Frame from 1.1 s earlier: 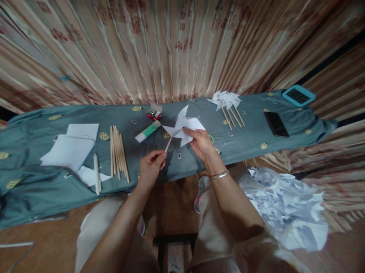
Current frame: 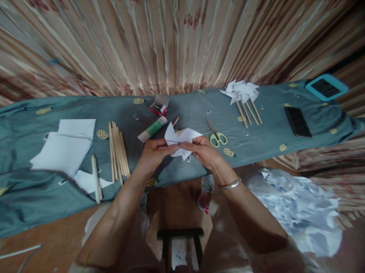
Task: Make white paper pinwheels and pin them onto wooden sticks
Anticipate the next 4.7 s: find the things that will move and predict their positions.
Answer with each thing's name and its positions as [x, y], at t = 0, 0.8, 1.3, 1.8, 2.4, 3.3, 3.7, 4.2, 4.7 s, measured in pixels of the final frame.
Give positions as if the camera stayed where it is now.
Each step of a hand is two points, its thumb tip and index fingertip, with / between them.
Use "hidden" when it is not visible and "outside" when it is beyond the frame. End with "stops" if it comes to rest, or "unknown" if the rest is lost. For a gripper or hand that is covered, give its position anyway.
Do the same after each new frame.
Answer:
white paper pinwheel: [180, 141] [180, 141] [176, 138] [172, 137] [171, 136] [172, 137] [176, 141] [178, 146] [179, 147]
left hand: [182, 147]/[178, 143] [184, 147]/[178, 145] [179, 143]/[174, 141] [176, 142]/[174, 141] [177, 142]/[173, 140] [173, 143]/[170, 142] [175, 146]/[173, 149] [177, 150]/[176, 151] [179, 152]/[179, 149]
right hand: [179, 146]/[177, 139] [180, 144]/[181, 142] [184, 138]/[189, 137] [176, 142]/[177, 141] [174, 143]/[176, 144] [195, 134]/[195, 134] [180, 138]/[185, 142] [180, 141]/[184, 142] [181, 141]/[183, 140]

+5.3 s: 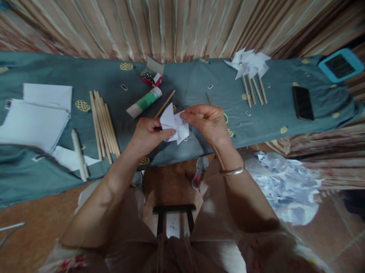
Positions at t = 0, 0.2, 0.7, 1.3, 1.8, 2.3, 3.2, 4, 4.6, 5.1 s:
white paper pinwheel: [175, 124] [175, 125] [174, 124] [173, 123] [174, 123] [173, 123] [172, 123] [160, 114] [152, 111] [152, 113]
left hand: [175, 132]/[174, 130] [175, 132]/[174, 131] [175, 130]/[174, 129] [175, 129]/[174, 127] [177, 129]/[174, 127] [178, 128]/[174, 127] [178, 127]/[174, 126] [165, 117]/[159, 114] [159, 115]/[152, 112] [158, 116]/[152, 113]
right hand: [180, 116]/[182, 117] [180, 116]/[183, 118] [178, 116]/[182, 118] [176, 120]/[182, 124] [175, 121]/[185, 126] [178, 121]/[185, 125] [177, 122]/[184, 127] [212, 104]/[210, 108] [189, 122]/[185, 122] [179, 132]/[176, 133]

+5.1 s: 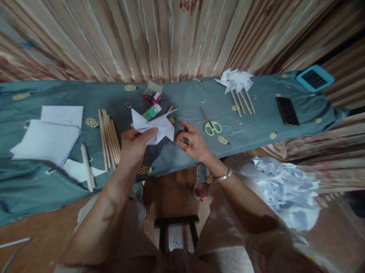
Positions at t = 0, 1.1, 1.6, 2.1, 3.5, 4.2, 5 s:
white paper pinwheel: [155, 127] [159, 129] [161, 130] [171, 135] [173, 137] stops
small metal thumbtack: hidden hidden hidden [185, 140] [178, 141] stops
left hand: [159, 129]/[154, 127] [163, 131]/[158, 130] [166, 133]/[162, 132] [174, 139]/[172, 140] [179, 142]/[176, 140] [179, 142]/[175, 141] [179, 145]/[177, 139]
right hand: [178, 142]/[176, 143] [182, 143]/[179, 146] [190, 137]/[191, 138] [187, 142]/[187, 142] [180, 142]/[180, 144] [179, 143]/[181, 144] [177, 144]/[179, 143]

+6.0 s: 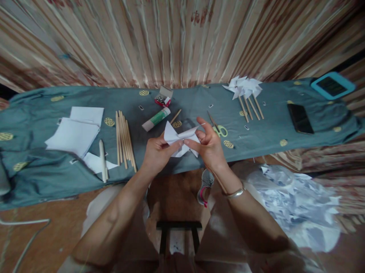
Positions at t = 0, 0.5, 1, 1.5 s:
white paper pinwheel: [182, 140] [182, 137] [180, 135] [175, 136]
small metal thumbtack: [183, 141] [183, 137] [181, 137] [175, 138]
left hand: [185, 143]/[182, 142] [185, 138]/[182, 138] [181, 138]/[180, 134] [177, 140]/[175, 135]
right hand: [183, 141]/[195, 118] [182, 136]/[194, 118] [180, 134]/[190, 120] [174, 137]/[183, 124]

